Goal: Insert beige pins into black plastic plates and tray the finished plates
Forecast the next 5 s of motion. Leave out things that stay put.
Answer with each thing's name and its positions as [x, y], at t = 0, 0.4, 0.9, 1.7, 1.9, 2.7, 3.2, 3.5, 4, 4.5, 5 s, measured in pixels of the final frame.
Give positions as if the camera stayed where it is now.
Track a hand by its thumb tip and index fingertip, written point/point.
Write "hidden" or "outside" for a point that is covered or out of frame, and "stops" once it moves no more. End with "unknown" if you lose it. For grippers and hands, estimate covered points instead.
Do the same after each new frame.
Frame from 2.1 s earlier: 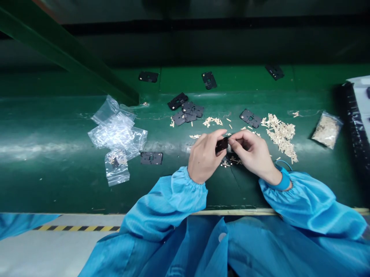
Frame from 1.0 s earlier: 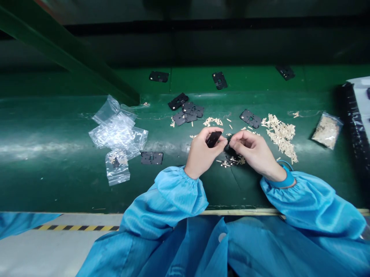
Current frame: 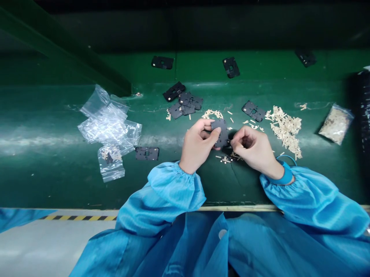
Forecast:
right hand: [231, 145]/[236, 146] [231, 144]/[236, 145] [230, 145]/[234, 146] [231, 144]/[235, 144] [231, 144]/[235, 144] [226, 140]/[235, 145] [235, 133]/[239, 142] [232, 137]/[236, 142] [228, 143]/[232, 141] [232, 141]/[236, 144] [234, 143]/[237, 146]

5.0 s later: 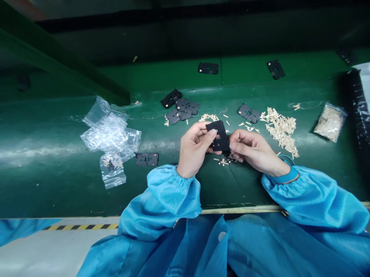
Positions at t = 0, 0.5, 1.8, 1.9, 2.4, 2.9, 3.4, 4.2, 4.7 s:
black plastic plate: [219, 136] [218, 136] [218, 139] [217, 138] [212, 140] [211, 137] [212, 138] [210, 136] [214, 121]
left hand: [217, 131]/[213, 126] [218, 132]/[214, 127] [220, 133]/[217, 130] [220, 132]/[217, 131] [218, 131]/[215, 133] [215, 130]/[212, 129] [215, 131]/[213, 131] [214, 130]/[211, 130] [211, 125]/[209, 121]
right hand: [230, 145]/[233, 148] [229, 144]/[233, 148] [230, 146]/[232, 149] [230, 147]/[231, 148] [223, 157]/[230, 149] [234, 142]/[228, 144] [231, 144]/[231, 146] [226, 147]/[229, 145] [215, 120]/[225, 122]

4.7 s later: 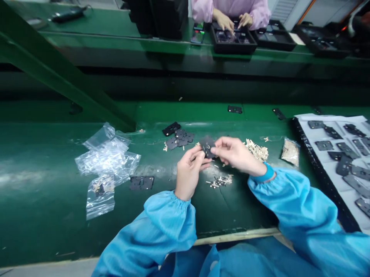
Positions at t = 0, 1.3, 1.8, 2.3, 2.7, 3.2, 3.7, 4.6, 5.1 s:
black plastic plate: [208, 148] [218, 117] stops
black plastic plate: [235, 109] [220, 124] [203, 157] [199, 157] [199, 159] [200, 156] [210, 163] [213, 170] [209, 164]
left hand: [205, 152]/[203, 148] [203, 150]/[203, 146] [206, 152]/[206, 151] [201, 153]/[203, 150] [204, 153]/[203, 152] [207, 156]/[204, 154] [220, 169]/[215, 161] [222, 176]/[217, 171] [219, 168]/[213, 165]
right hand: [207, 148]/[215, 149] [228, 128]/[223, 132] [225, 177]/[224, 177] [219, 182]/[218, 181] [219, 168]/[221, 172] [217, 175]/[214, 174] [220, 169]/[225, 171] [223, 167]/[226, 170] [218, 169]/[223, 171]

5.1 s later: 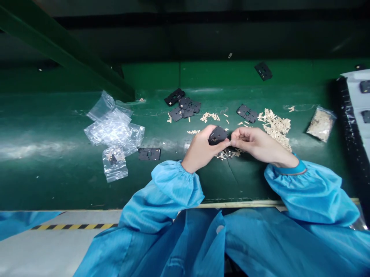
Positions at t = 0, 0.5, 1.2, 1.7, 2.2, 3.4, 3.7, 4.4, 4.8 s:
black plastic plate: [217, 136] [209, 128] [210, 130] [210, 131] stops
small beige pin: [229, 140] [223, 134] [223, 136] [223, 135] hidden [223, 135] [222, 135] [222, 133] [223, 131]
left hand: [228, 141]/[222, 138] [220, 132]/[215, 130] [220, 133]/[215, 129] [220, 133]/[215, 129] [222, 134]/[216, 129] [219, 136]/[217, 130] [218, 135]/[215, 126] [218, 134]/[213, 124] [217, 133]/[213, 123]
right hand: [228, 142]/[233, 145] [223, 137]/[226, 139] [224, 136]/[226, 138] [226, 138]/[226, 140] [228, 137]/[227, 140] [228, 137]/[226, 139] [226, 136]/[225, 138] [230, 133]/[229, 134] [230, 131]/[227, 131]

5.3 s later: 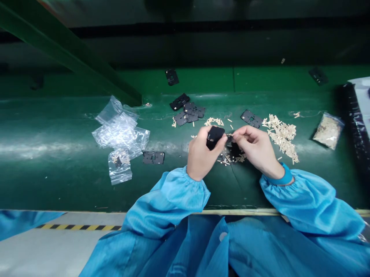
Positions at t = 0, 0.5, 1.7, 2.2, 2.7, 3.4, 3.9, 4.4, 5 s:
left hand: [225, 139]/[220, 131] [223, 139]/[218, 134] [221, 134]/[220, 132] [221, 135]/[221, 132] [222, 135]/[222, 131] [223, 134]/[223, 132] [223, 134]/[223, 131] [224, 134]/[223, 134] [221, 132]/[220, 133]
right hand: [232, 136]/[233, 140] [231, 138]/[230, 138] [232, 148]/[233, 147] [231, 148]/[233, 148] [230, 148]/[232, 147] [228, 146]/[232, 146] [227, 145]/[232, 146] [225, 145]/[233, 146] [231, 138]/[236, 145]

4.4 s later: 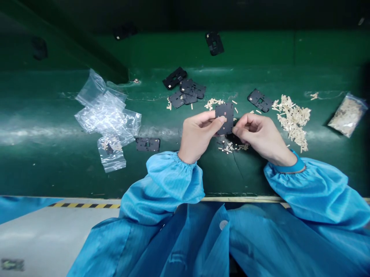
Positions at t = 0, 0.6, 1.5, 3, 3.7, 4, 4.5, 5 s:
left hand: [227, 118]/[226, 118] [224, 115]/[223, 117] [226, 116]/[225, 115] [229, 119]/[229, 120] [229, 116]/[226, 120] [224, 113]/[220, 114] [225, 115]/[209, 123] [227, 117]/[208, 126]
right hand: [228, 131]/[237, 133] [236, 123]/[240, 131] [232, 133]/[236, 131] [237, 131]/[239, 136] [233, 138]/[237, 136] [232, 136]/[234, 129] [238, 128]/[243, 124] [244, 126]/[247, 129]

